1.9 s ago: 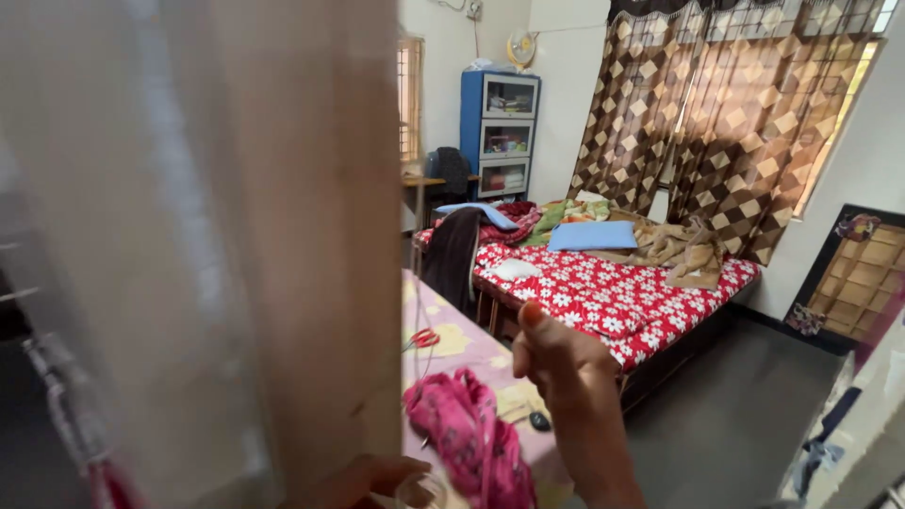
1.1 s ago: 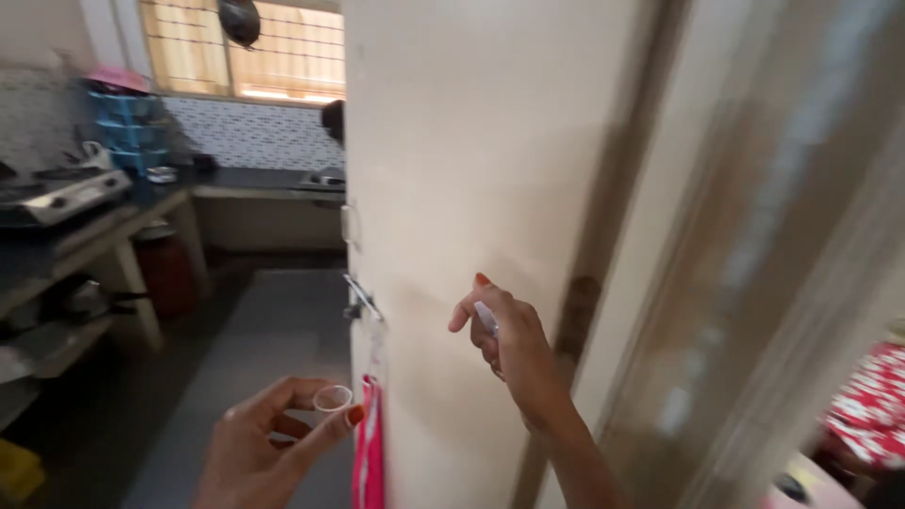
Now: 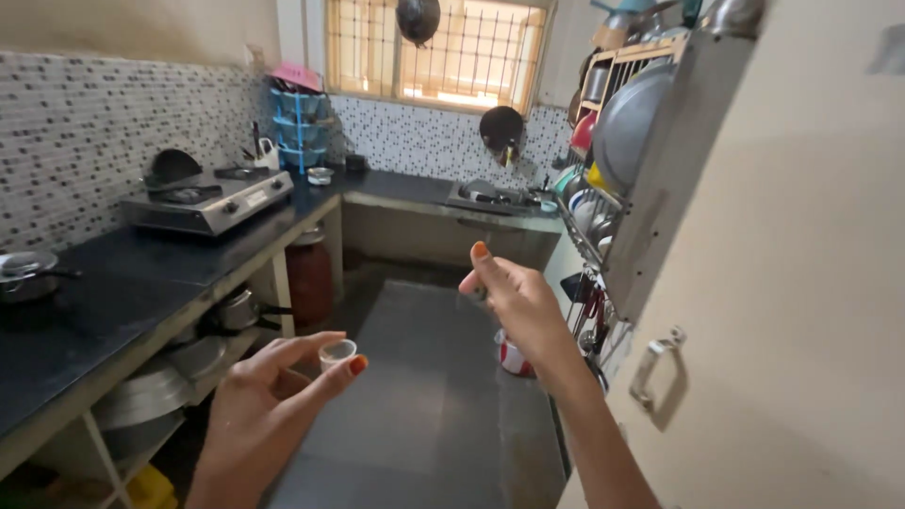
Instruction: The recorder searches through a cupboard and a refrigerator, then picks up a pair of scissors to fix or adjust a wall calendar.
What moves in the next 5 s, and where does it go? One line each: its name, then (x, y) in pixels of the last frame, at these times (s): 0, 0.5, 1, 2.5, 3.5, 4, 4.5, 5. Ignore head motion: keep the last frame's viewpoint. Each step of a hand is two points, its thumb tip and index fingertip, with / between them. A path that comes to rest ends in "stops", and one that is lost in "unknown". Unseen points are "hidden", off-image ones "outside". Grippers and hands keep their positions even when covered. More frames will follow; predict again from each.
small clear plastic cup: (337, 355) (384, 263) (402, 225) (464, 168) hidden hidden hidden hidden
small white plastic tubes: hidden hidden (472, 191) (477, 166) (518, 218) (514, 218) (510, 217) (504, 179)
left hand: (357, 365)/(343, 345) (394, 262)/(381, 258) (411, 226)/(397, 219) (464, 174)/(462, 168) (480, 199)/(478, 195) (468, 219)/(465, 216) (465, 202)/(462, 197) (460, 187)/(459, 180)
right hand: (482, 249)/(471, 300) (485, 202)/(484, 231) (461, 185)/(459, 200) (464, 168)/(470, 168) (511, 219)/(515, 221) (510, 231)/(516, 233) (506, 208)/(501, 212) (509, 165)/(495, 170)

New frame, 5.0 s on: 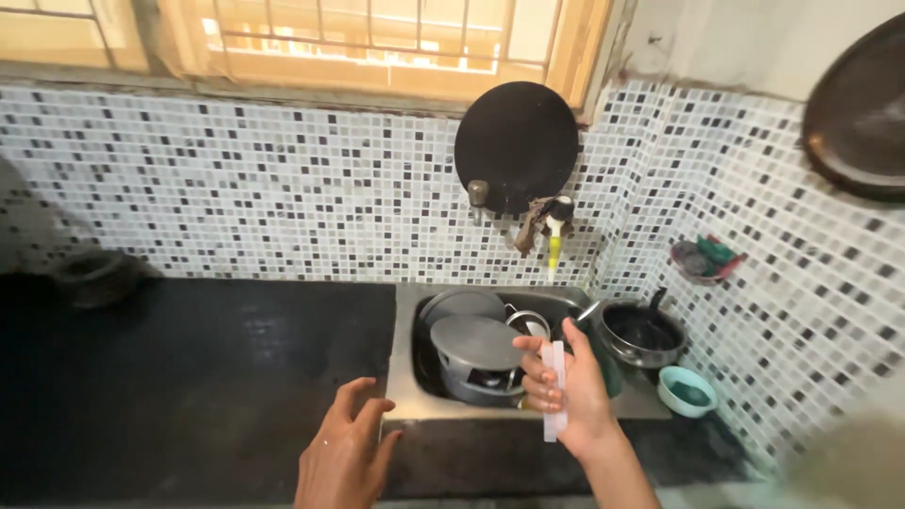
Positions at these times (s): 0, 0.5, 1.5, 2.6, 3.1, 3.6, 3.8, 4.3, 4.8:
small white plastic tubes: (554, 390) outside hidden hidden hidden hidden hidden hidden hidden
left hand: (395, 436)/(391, 404) outside unknown
right hand: (564, 325)/(517, 350) (550, 457)/(488, 486) unknown

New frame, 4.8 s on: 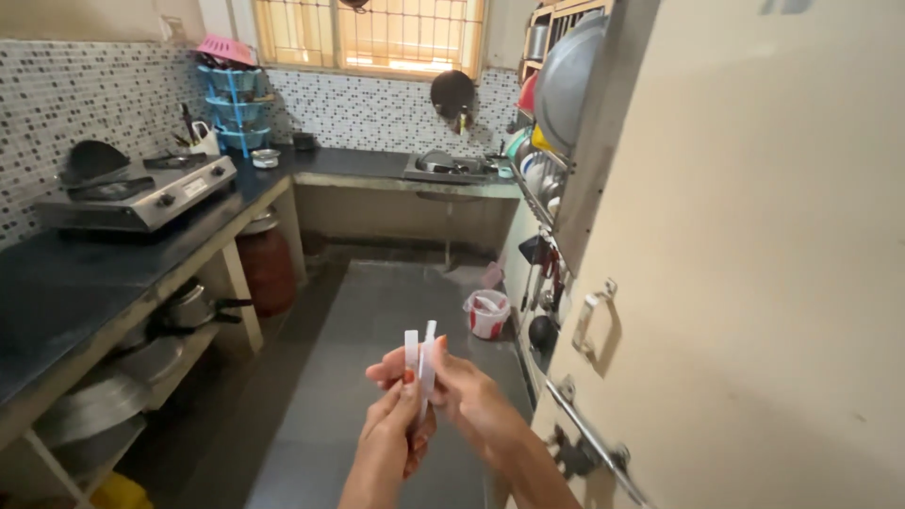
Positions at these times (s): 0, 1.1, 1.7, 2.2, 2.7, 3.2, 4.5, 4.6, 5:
small white plastic tubes: (420, 362) outside hidden hidden hidden hidden hidden hidden hidden
left hand: (412, 377)/(430, 401) outside unknown
right hand: (442, 336)/(389, 363) outside unknown

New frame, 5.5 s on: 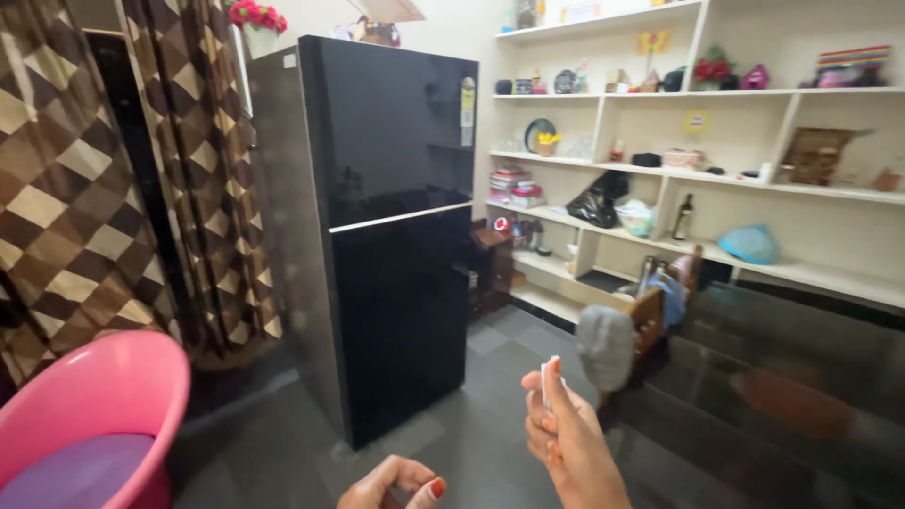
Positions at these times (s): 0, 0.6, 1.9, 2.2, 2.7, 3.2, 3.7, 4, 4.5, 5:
small white plastic tubes: (547, 387) (345, 301) (318, 292) (332, 304) (404, 310) hidden hidden hidden hidden hidden
black lower refrigerator door: (406, 320) (406, 320) (391, 302) (398, 282) (410, 264) (426, 259) (370, 252) (357, 264) (357, 264) hidden
left hand: (437, 473)/(423, 477) (327, 312)/(332, 315) (314, 298)/(316, 301) (325, 308)/(329, 310) (396, 316)/(401, 314) (417, 290)/(412, 293) (348, 280)/(342, 280) (341, 289)/(334, 287) (381, 324)/(375, 319) (454, 393)/(455, 400)
right hand: (558, 364)/(525, 388) (350, 278)/(338, 292) (347, 319)/(352, 317) (350, 313)/(361, 317) (398, 278)/(419, 257) (404, 290)/(424, 263) (362, 257)/(378, 246) (355, 263)/(377, 254) (363, 293)/(380, 282) (420, 447)/(452, 443)

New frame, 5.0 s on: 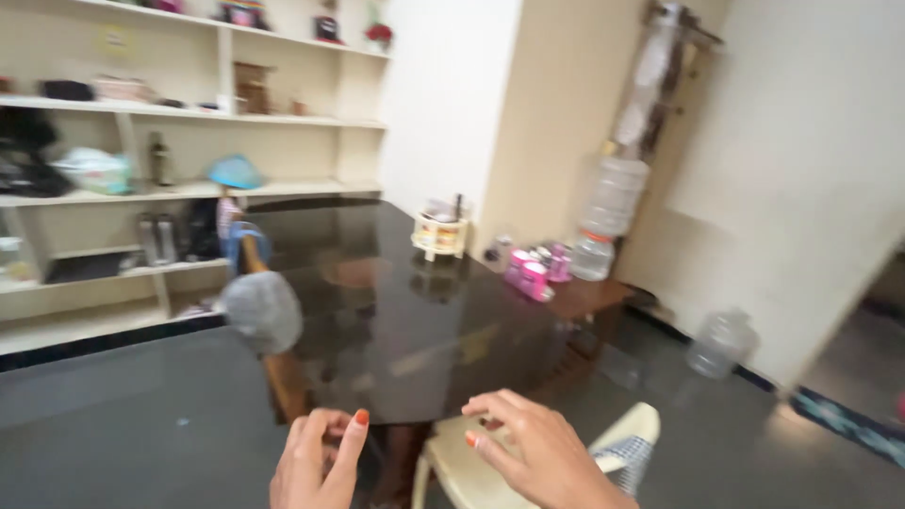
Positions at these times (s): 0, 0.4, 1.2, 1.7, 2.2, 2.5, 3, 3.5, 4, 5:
left hand: (359, 415)/(344, 429) (512, 343)/(495, 355) (741, 276)/(723, 282) (815, 280)/(797, 287) outside outside outside outside outside outside
right hand: (470, 442)/(468, 413) (601, 369)/(597, 354) (783, 291)/(774, 286) (871, 283)/(864, 285) outside outside outside outside outside outside

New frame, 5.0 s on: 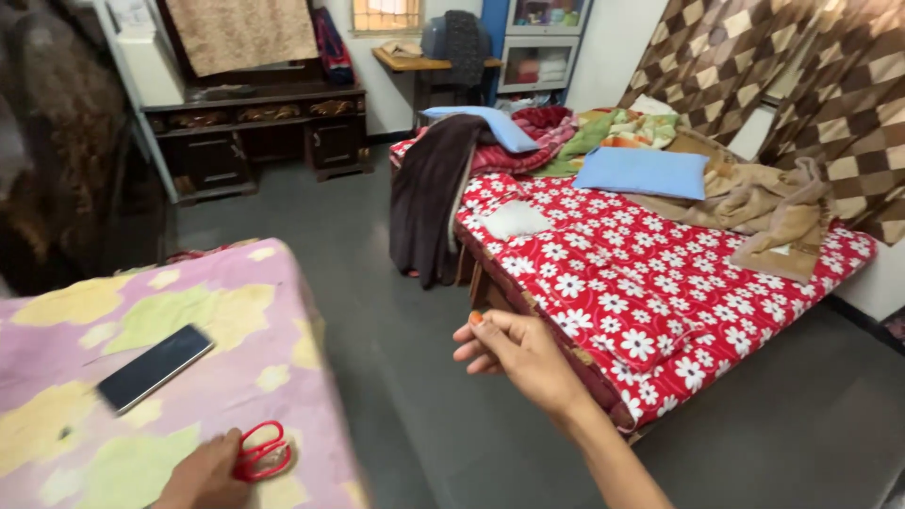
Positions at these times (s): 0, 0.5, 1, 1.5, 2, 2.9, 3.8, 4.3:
red-handled scissors: (249, 458) (693, 298) outside outside (617, 117) (411, 10) outside outside
left hand: (235, 471)/(237, 443) (658, 335)/(650, 276) outside outside (614, 112)/(623, 114) (401, 2)/(408, 12) outside outside
right hand: (481, 319)/(464, 342) (704, 272)/(696, 256) outside outside (641, 137)/(619, 135) (436, 24)/(437, 43) outside outside

